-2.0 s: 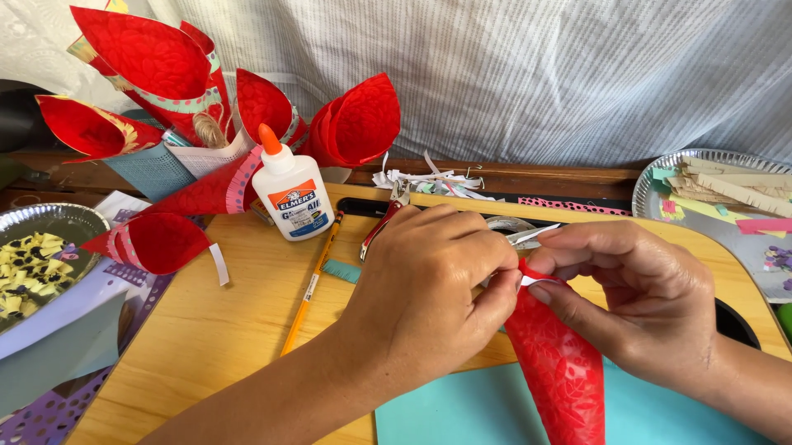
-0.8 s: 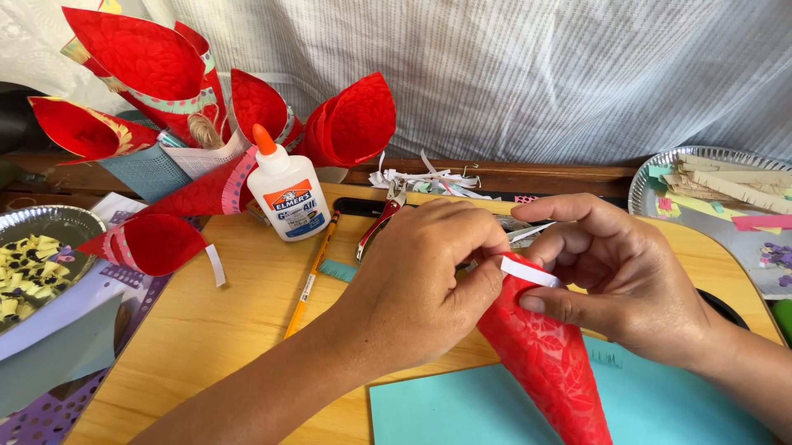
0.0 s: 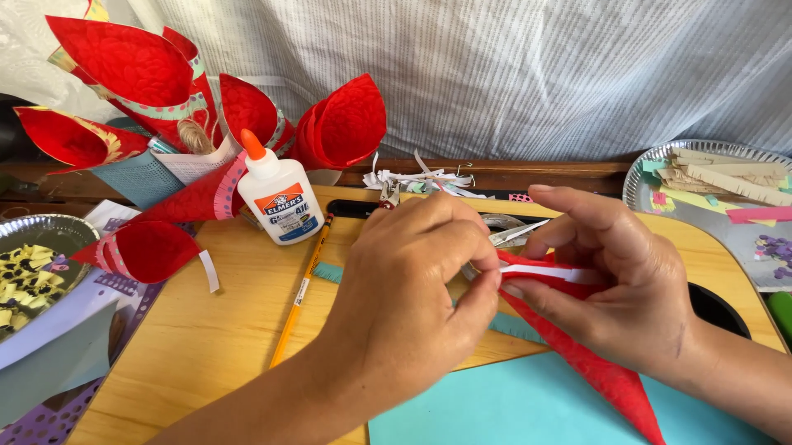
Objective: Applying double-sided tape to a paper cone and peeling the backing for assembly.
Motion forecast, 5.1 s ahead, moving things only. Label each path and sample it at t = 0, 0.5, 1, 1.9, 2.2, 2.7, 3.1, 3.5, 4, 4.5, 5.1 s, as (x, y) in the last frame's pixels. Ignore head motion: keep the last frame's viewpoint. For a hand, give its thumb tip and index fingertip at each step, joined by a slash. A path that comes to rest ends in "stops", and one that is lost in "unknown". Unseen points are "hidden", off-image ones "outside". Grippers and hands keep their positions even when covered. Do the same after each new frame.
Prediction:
red patterned paper cone: (588, 346) (597, 341) (588, 294) (591, 357) (592, 360) (595, 354) (593, 339) (583, 332) (587, 332) (581, 338) (594, 323)
white double-sided tape strip: (538, 271) (543, 286) (540, 308) (512, 288) (521, 294) (532, 310) (526, 299) (515, 288) (514, 297) (508, 287) (503, 271)
left hand: (488, 268)/(483, 276) (492, 307)/(491, 309) (497, 335)/(485, 321) (476, 290)/(460, 296) (486, 286)/(476, 293) (498, 308)/(489, 310) (490, 297)/(483, 302) (474, 288)/(471, 294) (474, 296)/(470, 302) (467, 288)/(466, 297) (466, 278)/(466, 281)
right hand: (513, 293)/(543, 196) (554, 277)/(536, 207) (559, 257)/(532, 206) (510, 313)/(500, 194) (508, 311)/(502, 188) (505, 304)/(498, 193) (540, 284)/(510, 184) (541, 283)/(529, 262) (536, 287)/(522, 265) (541, 288)/(527, 268) (540, 280)/(532, 264)

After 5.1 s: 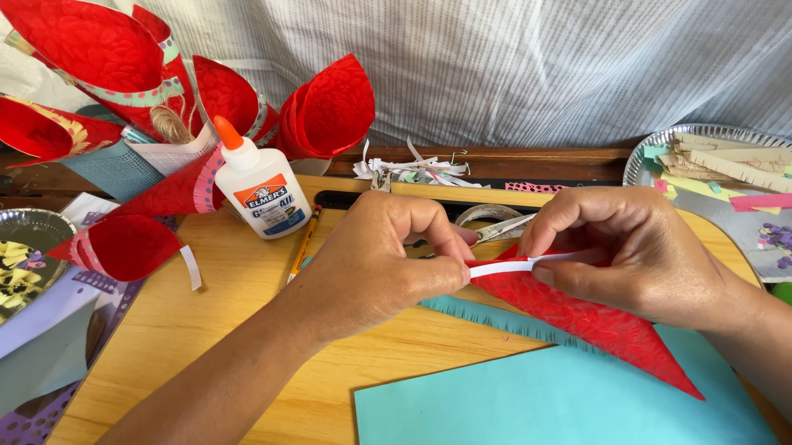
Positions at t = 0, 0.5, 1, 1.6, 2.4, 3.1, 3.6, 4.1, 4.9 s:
red patterned paper cone: (596, 321) (595, 319) (589, 315) (590, 316) (593, 324) (594, 341) (596, 342) (585, 346) (585, 355)
white double-sided tape strip: (501, 267) (502, 259) (502, 262) (500, 266) (503, 273) (513, 280) (519, 263) stops
left hand: (462, 276)/(461, 279) (465, 269)/(457, 277) (468, 268)/(458, 276) (466, 269)/(459, 276) (469, 277)/(468, 286) (477, 282)/(473, 295) (443, 196)/(436, 207) (511, 285)/(502, 288) (511, 271)/(507, 278)
right hand: (539, 275)/(532, 259) (531, 281)/(531, 254) (530, 274)/(537, 244) (529, 276)/(521, 221) (530, 280)/(518, 210) (519, 290)/(515, 191) (541, 275)/(546, 167) (541, 271)/(536, 167) (534, 275)/(530, 171)

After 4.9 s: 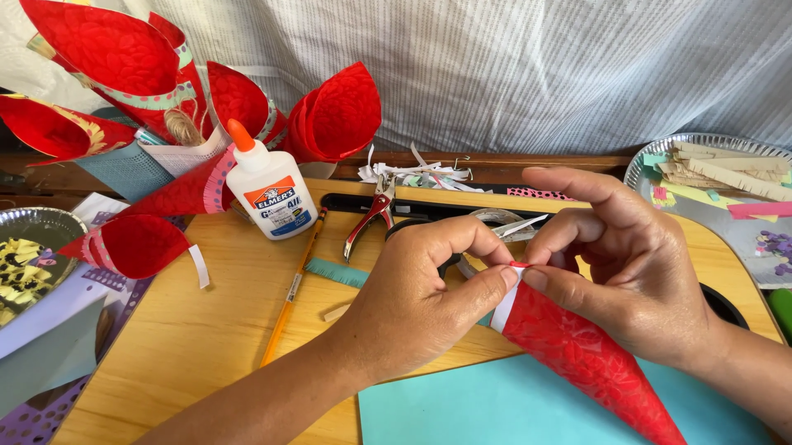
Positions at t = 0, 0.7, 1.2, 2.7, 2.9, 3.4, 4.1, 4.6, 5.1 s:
red patterned paper cone: (584, 352) (565, 323) (545, 319) (515, 348) (517, 349) (522, 350) (528, 353) (524, 352) (535, 359)
white double-sided tape strip: (522, 266) (508, 245) (507, 236) (515, 266) (516, 267) (517, 273) (518, 277) (512, 268) (529, 283)
left hand: (513, 271)/(509, 277) (465, 216)/(469, 258) (455, 214)/(458, 174) (484, 261)/(486, 203) (485, 264)/(490, 206) (483, 270)/(493, 212) (492, 262)/(492, 258) (474, 249)/(474, 250) (502, 250)/(497, 266)
right hand: (535, 275)/(532, 175) (540, 264)/(506, 199) (538, 260)/(506, 207) (521, 261)/(510, 242) (526, 252)/(508, 247) (523, 266)/(510, 235) (521, 269)/(512, 233) (503, 299)/(505, 247) (529, 252)/(526, 263)

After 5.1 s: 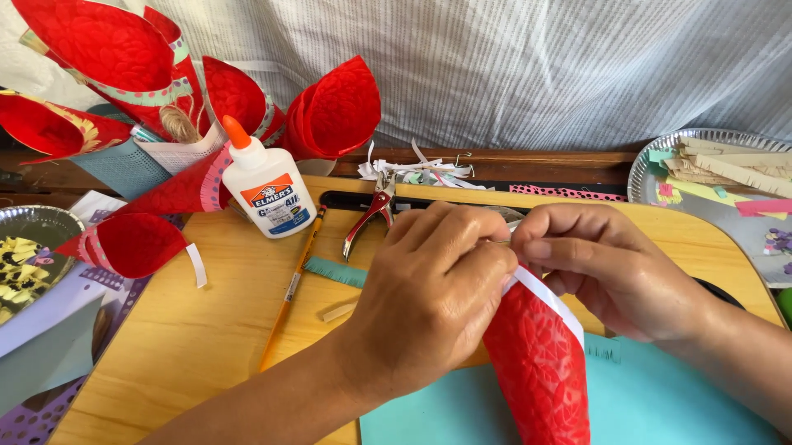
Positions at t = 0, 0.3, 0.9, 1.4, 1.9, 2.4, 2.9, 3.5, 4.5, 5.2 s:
red patterned paper cone: (538, 361) (544, 365) (560, 374) (537, 378) (543, 373) (560, 383) (571, 381) (508, 357) (515, 357) (518, 357)
white double-sided tape strip: (532, 283) (543, 296) (549, 310) (550, 314) (544, 293) (537, 299) (537, 297) (485, 249) (512, 294) (510, 291)
left hand: (504, 250)/(499, 266) (520, 255)/(509, 279) (527, 355)/(526, 339) (523, 307)/(522, 309) (517, 296)/(508, 314) (532, 326)/(519, 342) (541, 350)/(528, 360) (464, 233)/(454, 225) (503, 277)/(498, 206) (501, 276)/(509, 218)
right hand: (532, 251)/(529, 262) (519, 262)/(521, 273) (513, 262)/(528, 277) (577, 351)/(512, 267) (534, 329)/(487, 287) (536, 325)/(480, 235) (513, 318)/(479, 295) (488, 304)/(454, 199) (515, 335)/(534, 289) (517, 334)/(518, 264)

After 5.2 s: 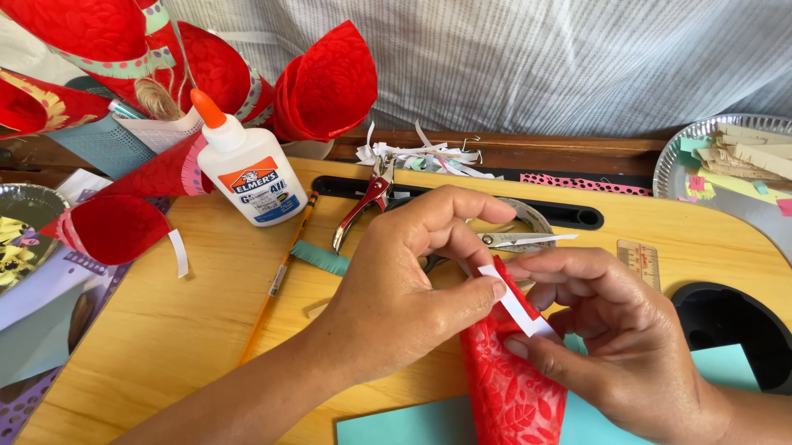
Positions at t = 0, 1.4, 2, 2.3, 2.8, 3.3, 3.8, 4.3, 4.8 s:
red patterned paper cone: (515, 377) (531, 391) (545, 393) (541, 384) stops
white double-sided tape strip: (510, 300) (530, 315) (542, 301) (561, 294) (552, 300) (573, 306) (552, 309) (557, 314) (557, 316)
left hand: (499, 285)/(513, 218) (505, 304)/(515, 222) (486, 310)/(539, 223) (510, 285)/(503, 275) (522, 325)/(516, 312) (522, 317)/(513, 313) (525, 304)/(537, 300) stops
right hand: (516, 346)/(522, 269) (546, 340)/(495, 303) (557, 327)/(525, 322) (576, 318)/(554, 321) (565, 325)/(542, 332) (586, 310)/(565, 321) (563, 312)/(551, 334) (566, 309)/(557, 345) (562, 308)/(556, 341)

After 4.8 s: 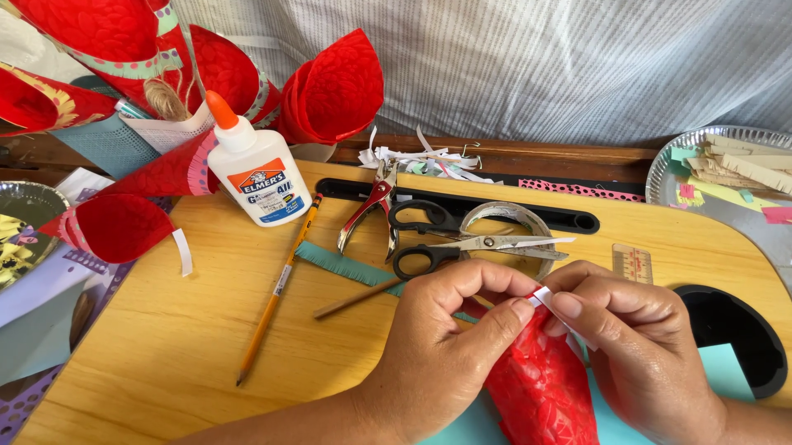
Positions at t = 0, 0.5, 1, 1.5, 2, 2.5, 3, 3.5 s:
red patterned paper cone: (541, 381) (541, 381) (543, 383) (543, 383) (541, 385) (543, 392) (536, 390) (516, 377)
white double-sided tape strip: (557, 313) (551, 306) (560, 307) (549, 308) (546, 305) (546, 310) (549, 317) (538, 295)
left hand: (531, 301)/(539, 294) (530, 303)/(538, 296) (528, 302)/(539, 291) (531, 303)/(542, 296) (534, 304)/(542, 297) (537, 306)/(539, 308) (522, 298)/(525, 307) (507, 271)/(509, 276)
right hand: (562, 305)/(556, 338) (556, 313)/(554, 341) (572, 317)/(569, 340) (559, 313)/(559, 340) (555, 313)/(562, 344) (546, 324)/(560, 355) (566, 337)/(544, 351) (562, 320)/(535, 352)

